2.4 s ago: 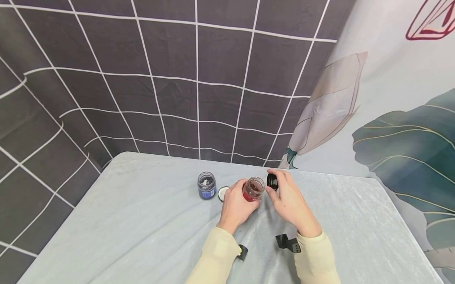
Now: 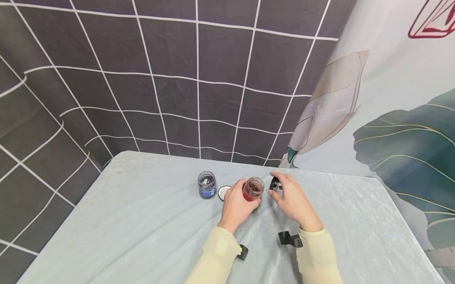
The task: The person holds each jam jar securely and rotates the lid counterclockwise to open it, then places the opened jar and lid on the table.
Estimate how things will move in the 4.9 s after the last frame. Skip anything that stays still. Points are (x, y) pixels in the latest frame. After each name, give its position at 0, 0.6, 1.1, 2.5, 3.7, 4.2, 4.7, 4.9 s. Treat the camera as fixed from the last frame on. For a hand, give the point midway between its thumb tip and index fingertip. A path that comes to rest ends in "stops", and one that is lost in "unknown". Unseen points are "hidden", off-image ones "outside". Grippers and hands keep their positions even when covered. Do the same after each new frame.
black jar lid with white lining: (274, 184) (274, 185) (273, 187) (270, 188) (267, 191) (266, 193) stops
right hand: (274, 182) (273, 183) (272, 184) (270, 187) (269, 190) (269, 191) stops

